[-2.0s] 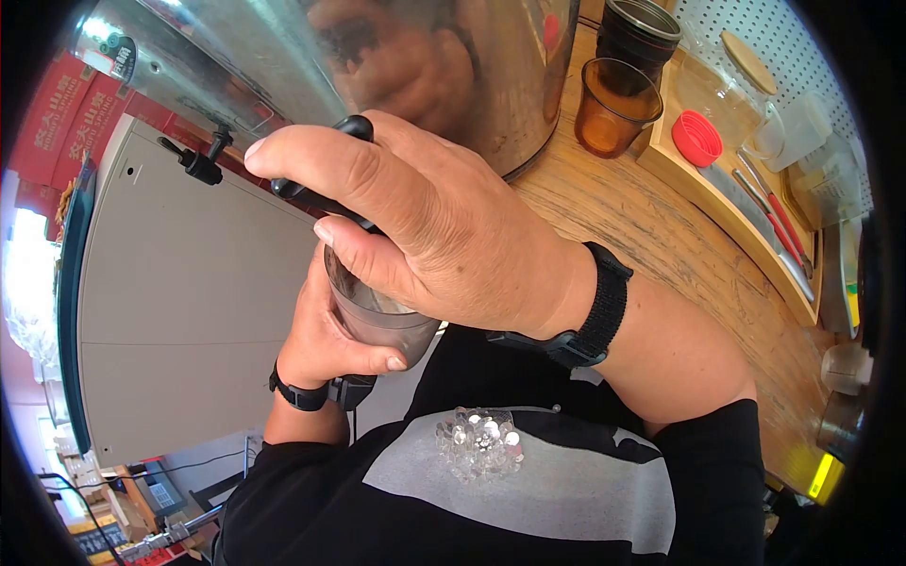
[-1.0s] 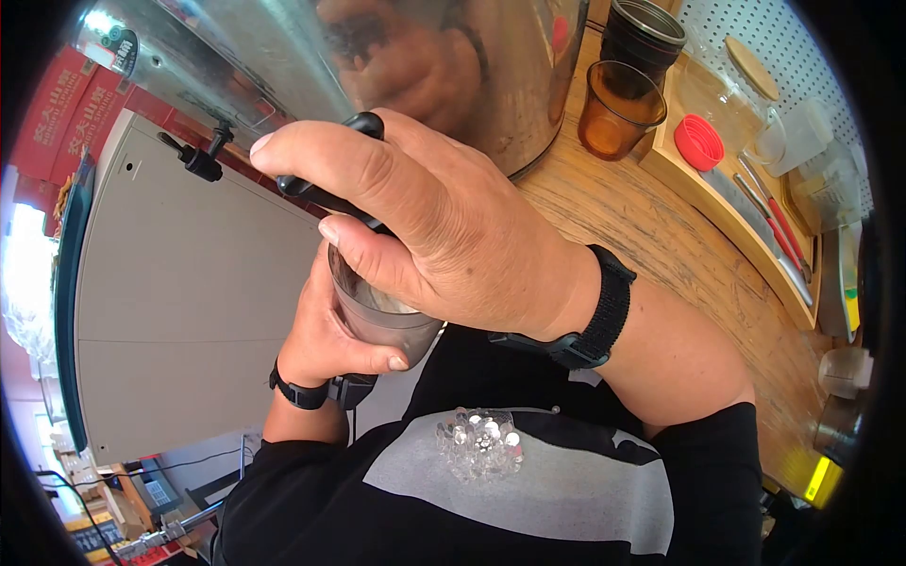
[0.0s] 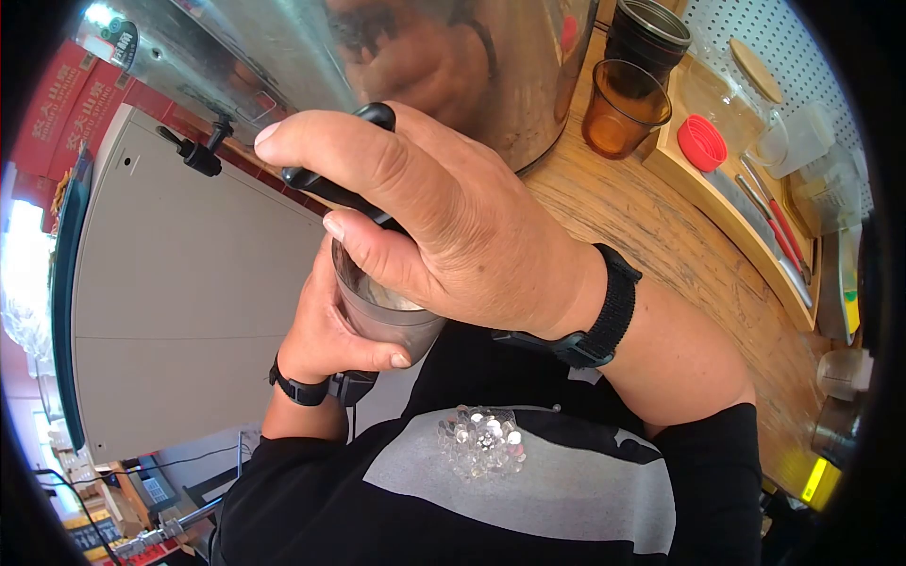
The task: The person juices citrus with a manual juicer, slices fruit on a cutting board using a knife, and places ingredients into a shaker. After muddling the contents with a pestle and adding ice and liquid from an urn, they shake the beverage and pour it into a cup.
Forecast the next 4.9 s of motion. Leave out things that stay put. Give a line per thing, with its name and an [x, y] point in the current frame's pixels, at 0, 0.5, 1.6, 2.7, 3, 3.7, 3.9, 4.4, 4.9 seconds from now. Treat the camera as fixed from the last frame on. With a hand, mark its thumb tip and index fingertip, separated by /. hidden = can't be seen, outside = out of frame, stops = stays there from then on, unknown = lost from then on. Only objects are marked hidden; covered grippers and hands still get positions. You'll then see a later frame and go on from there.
clear plastic shaker cup: [388, 311] [390, 313] [389, 311] [584, 516] hidden [851, 380] [847, 382] hidden hidden
black urn tap lever: [335, 156] [336, 155] [331, 157] [285, 249] stops
left hand: [415, 359]/[373, 213] [414, 359]/[372, 214] [416, 359]/[376, 218] outside/[537, 303] unknown
right hand: [345, 208]/[279, 152] [345, 208]/[281, 154] [342, 213]/[277, 147] [771, 342]/[806, 292] unknown

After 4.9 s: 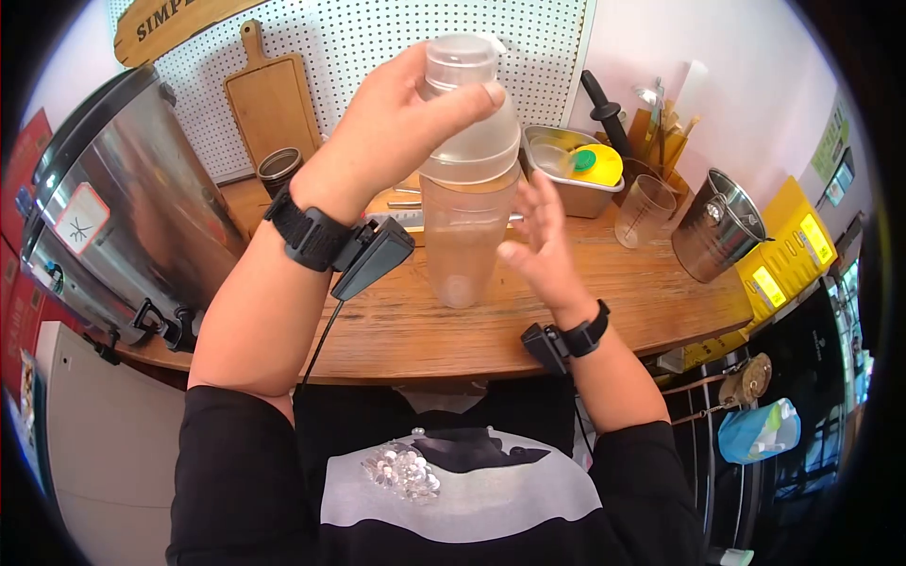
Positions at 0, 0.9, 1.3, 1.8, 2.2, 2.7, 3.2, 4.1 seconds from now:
clear plastic shaker cup: [464, 231] [470, 260] [461, 281] [420, 370] [383, 381] [402, 416] [430, 319] [493, 122]
clear domed shaker lid: [467, 113] [476, 156] [459, 179] [403, 239] [355, 274] [445, 351] [626, 253] [668, 216]
left hand: [496, 90]/[477, 66] [477, 130]/[485, 111] [493, 184]/[445, 115] [376, 244]/[419, 156] [377, 354]/[356, 209] [427, 440]/[416, 310] [379, 303]/[410, 257] [358, 79]/[395, 83]
right hand: [507, 236]/[542, 168] [455, 276]/[469, 195] [442, 309]/[475, 212] [488, 388]/[434, 299] [440, 411]/[422, 283] [504, 390]/[494, 272] [681, 358]/[663, 158] [745, 254]/[769, 140]

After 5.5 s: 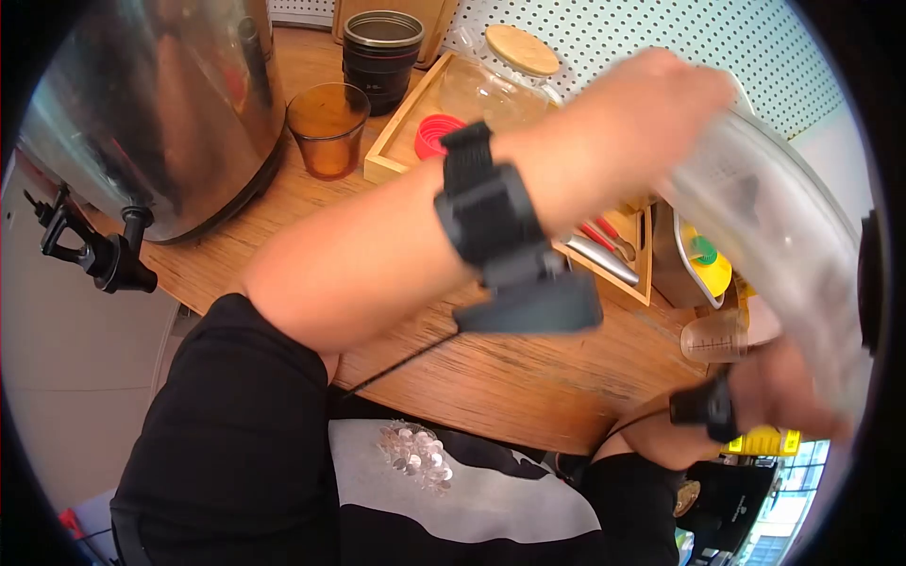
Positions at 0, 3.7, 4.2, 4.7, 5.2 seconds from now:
clear plastic shaker cup: [772, 226] [774, 263] [758, 220] [769, 254] [782, 323]
left hand: [736, 102]/[728, 132] [749, 127]/[731, 164] [727, 81]/[715, 133] [758, 70]/[733, 142] [778, 161]/[754, 187]

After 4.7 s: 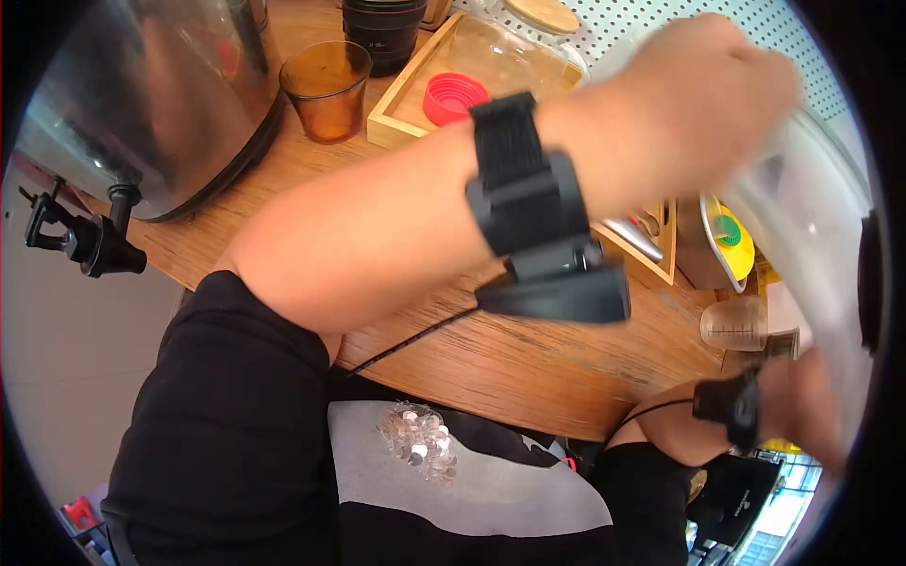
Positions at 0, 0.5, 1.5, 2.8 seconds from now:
clear plastic shaker cup: [807, 233] [819, 311] [793, 194] [827, 230]

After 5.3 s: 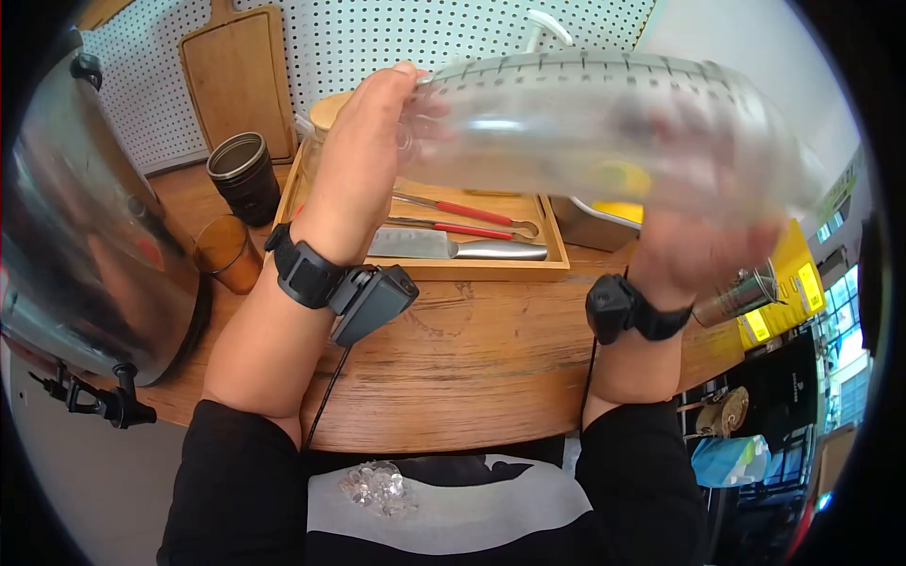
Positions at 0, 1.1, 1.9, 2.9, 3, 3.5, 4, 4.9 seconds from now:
clear plastic shaker cup: [559, 127] [576, 154] [599, 183] [612, 173] [643, 214] [607, 166] [493, 284] [433, 294]
clear domed shaker lid: [757, 156] [793, 209] [797, 287] [804, 276] [818, 370] [804, 163] [545, 147] [493, 164]
left hand: [402, 66]/[440, 75] [408, 64]/[450, 72] [426, 72]/[471, 68] [442, 81]/[483, 78] [477, 95]/[511, 94] [457, 110]/[488, 129] [389, 509]/[413, 468] [374, 404]/[377, 378]
right hand: [788, 267]/[789, 190] [809, 334]/[797, 140] [786, 404]/[806, 287] [817, 373]/[827, 241] [797, 395]/[825, 269] [817, 250]/[784, 105] [561, 215]/[548, 87] [486, 303]/[554, 108]

